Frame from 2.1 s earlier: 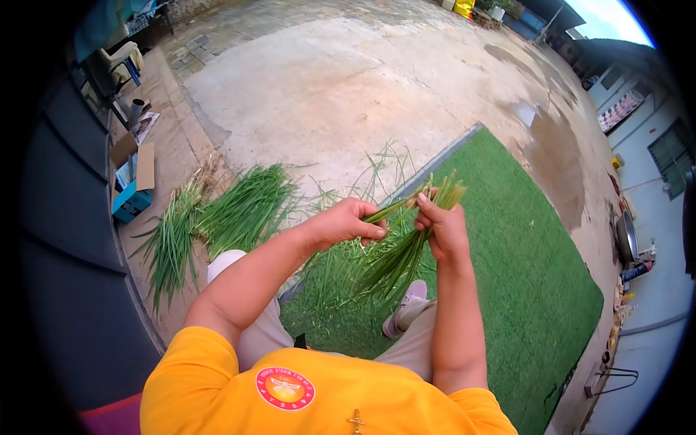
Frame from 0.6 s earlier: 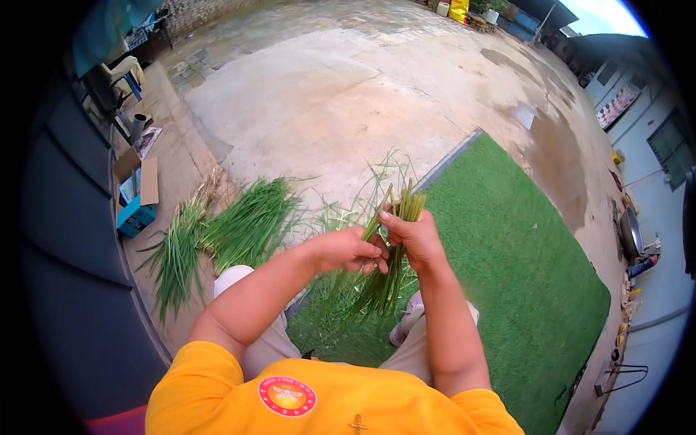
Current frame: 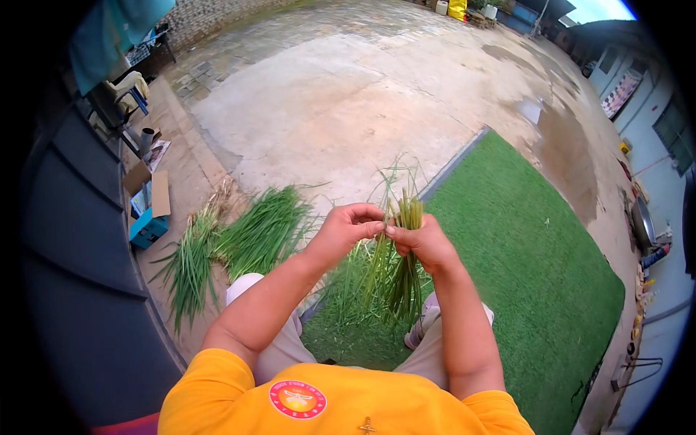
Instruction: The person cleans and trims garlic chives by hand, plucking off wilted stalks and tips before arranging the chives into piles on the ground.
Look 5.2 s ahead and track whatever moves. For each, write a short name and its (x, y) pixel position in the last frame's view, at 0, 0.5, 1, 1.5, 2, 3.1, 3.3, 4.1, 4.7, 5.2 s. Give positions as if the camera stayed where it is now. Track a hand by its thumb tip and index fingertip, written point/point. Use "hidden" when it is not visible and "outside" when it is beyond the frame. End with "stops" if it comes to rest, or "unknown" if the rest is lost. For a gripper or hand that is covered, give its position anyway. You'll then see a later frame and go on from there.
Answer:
bunch of garlic chives with clean white stems: (406, 256) (405, 263) (398, 265) (388, 264) (393, 262) (389, 265) (382, 270) (382, 269) (381, 267) (399, 258)
left hand: (382, 225)/(386, 219) (365, 220)/(365, 222) (371, 220)/(365, 221) (366, 213)/(357, 217) (361, 197)/(355, 200) (370, 208)/(368, 208) (351, 192)/(345, 196) (348, 193)/(349, 192) (361, 201)/(366, 204) (300, 160)/(304, 170)
right hand: (388, 228)/(391, 227) (381, 238)/(386, 238) (373, 236)/(378, 235) (365, 232)/(367, 228) (374, 228)/(377, 227) (374, 231)/(373, 229) (365, 236)/(366, 235) (367, 235)/(367, 235) (367, 229)/(367, 231) (404, 209)/(403, 211)

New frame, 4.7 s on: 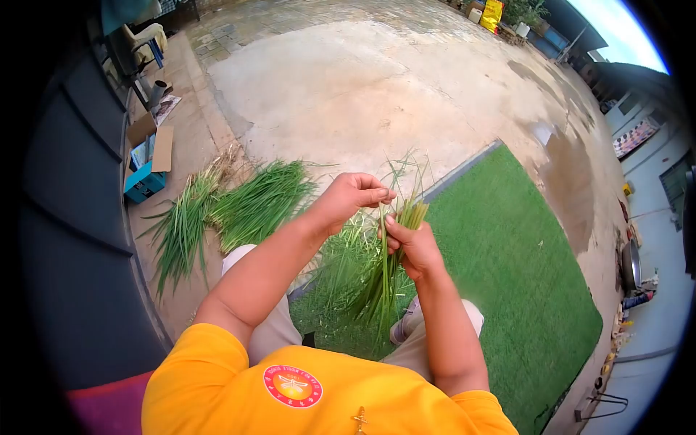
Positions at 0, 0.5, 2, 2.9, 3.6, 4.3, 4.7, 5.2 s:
bunch of garlic chives with clean white stems: (394, 259) (411, 253) (397, 250) (418, 254) (427, 239) (466, 239) (481, 239) (471, 244)
left hand: (386, 189)/(389, 193) (331, 135)/(332, 147) (386, 190)/(381, 196) (364, 184)/(361, 195) (400, 216)/(402, 226) (377, 226)/(384, 233) (352, 192)/(354, 185) (408, 243)/(411, 236)
right hand: (387, 219)/(386, 220) (425, 205)/(423, 207) (387, 218)/(390, 221) (409, 220)/(411, 221) (453, 192)/(446, 193) (519, 205)/(511, 203) (536, 217)/(528, 213) (530, 216)/(523, 211)

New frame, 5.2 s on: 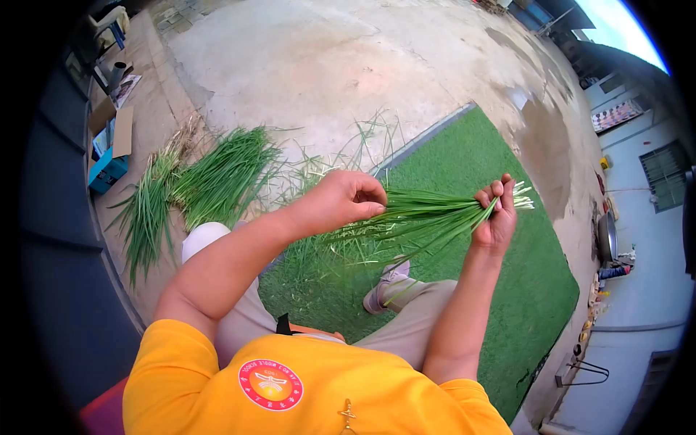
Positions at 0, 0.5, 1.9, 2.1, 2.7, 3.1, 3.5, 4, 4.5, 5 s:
bunch of garlic chives with clean white stems: (448, 211) (444, 216) (367, 237) (364, 250) (388, 231) (357, 223) (297, 174) (274, 159) (283, 162) (289, 167)
left hand: (378, 211)/(381, 204) (384, 219)/(383, 214) (332, 131)/(334, 139) (339, 140)/(338, 148) (345, 165)/(333, 130) (388, 218)/(384, 225) (290, 97)/(296, 104) (250, 84)/(257, 90) (261, 87)/(270, 92) (282, 93)/(283, 99)
right hand: (514, 183)/(506, 177) (508, 181)/(500, 176) (395, 178)/(385, 183) (389, 183)/(378, 189) (414, 178)/(404, 182) (407, 170)/(390, 172) (363, 196)/(344, 196) (347, 220)/(349, 216) (340, 205)/(337, 205) (360, 194)/(350, 197)

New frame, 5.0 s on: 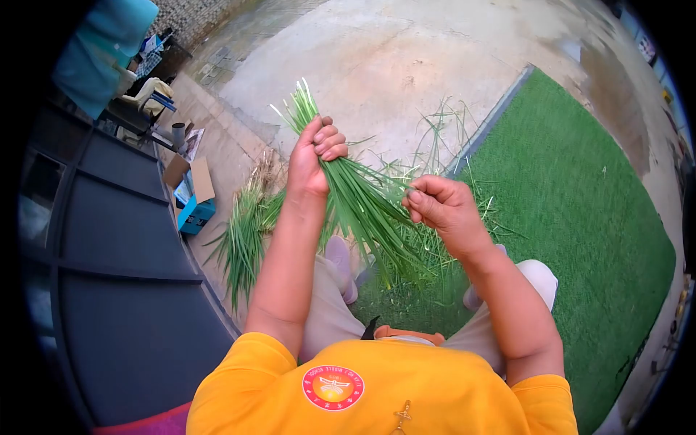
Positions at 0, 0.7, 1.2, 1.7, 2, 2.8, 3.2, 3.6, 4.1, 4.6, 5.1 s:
bunch of garlic chives with clean white stems: (347, 183) (316, 166) (324, 170) (324, 169) (327, 168) (328, 171) (327, 173) (322, 170) (315, 166) (353, 169) (332, 156)
left hand: (318, 117)/(322, 123) (261, 116)/(262, 121) (270, 116)/(273, 119) (277, 114)/(280, 118) (278, 113)/(279, 119) (278, 111)/(280, 117) (285, 112)/(287, 117) unknown
right hand: (412, 194)/(403, 200) (435, 211)/(438, 207) (373, 234)/(371, 224) (369, 243)/(365, 241) (376, 253)/(373, 251) (392, 218)/(396, 202) (387, 221)/(388, 217) (438, 192)/(441, 191) (427, 188)/(432, 193) (375, 210)/(384, 198) (375, 241)/(379, 246)

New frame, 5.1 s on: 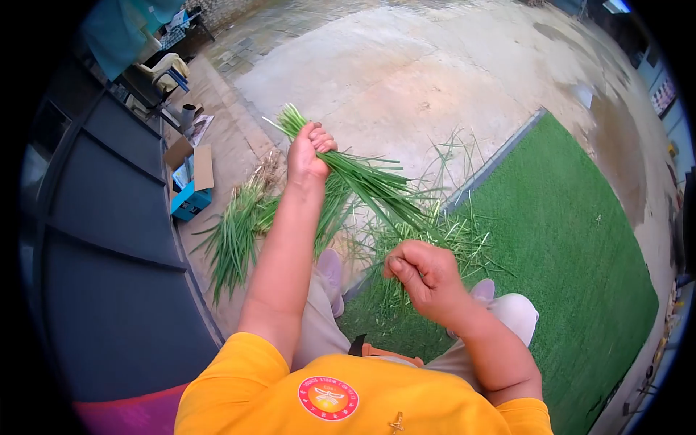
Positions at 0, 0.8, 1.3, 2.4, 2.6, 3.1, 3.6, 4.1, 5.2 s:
bunch of garlic chives with clean white stems: (350, 172) (381, 190) (389, 202) (317, 181) (320, 181) (278, 179) (218, 343) (274, 351) (261, 324)
left hand: (317, 119)/(320, 124) (359, 122)/(361, 130) (371, 134)/(374, 141) (269, 107)/(268, 115) (274, 106)/(273, 113) (226, 122)/(236, 124) (217, 329)/(217, 328) (274, 348)/(266, 347) (282, 249)/(278, 244)
right hand: (391, 265)/(394, 271) (423, 237)/(427, 223) (416, 229)/(420, 216) (469, 214)/(470, 202) (451, 225)/(450, 215) (453, 219)/(450, 214) (434, 256)/(434, 252) (441, 285)/(440, 282) (455, 244)/(455, 244)

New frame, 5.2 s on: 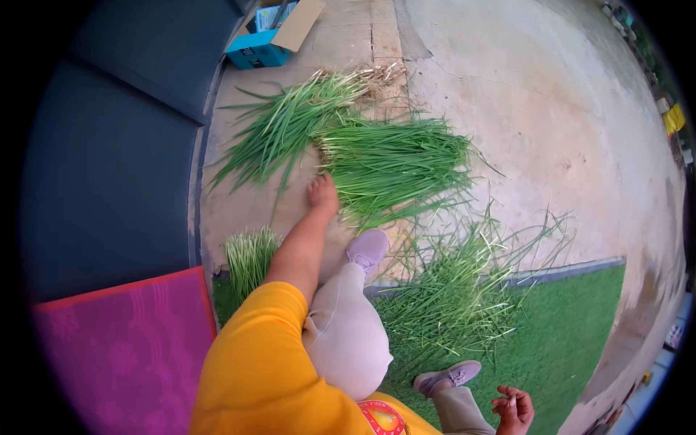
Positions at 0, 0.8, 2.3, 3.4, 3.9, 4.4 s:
bunch of untrimmed garlic chives: (386, 194) (386, 194) (386, 194) (386, 205) (368, 197) (375, 163)
left hand: (328, 187)/(326, 177) (345, 216)/(349, 198) (360, 221)/(356, 199) (358, 220)/(361, 211) (328, 199)/(331, 187) (223, 79)/(257, 55)
right hand: (511, 398)/(510, 390) (501, 400)/(500, 390) (493, 400)/(492, 391) (489, 395)/(489, 384) (480, 422)/(480, 416) (486, 431)/(489, 424)

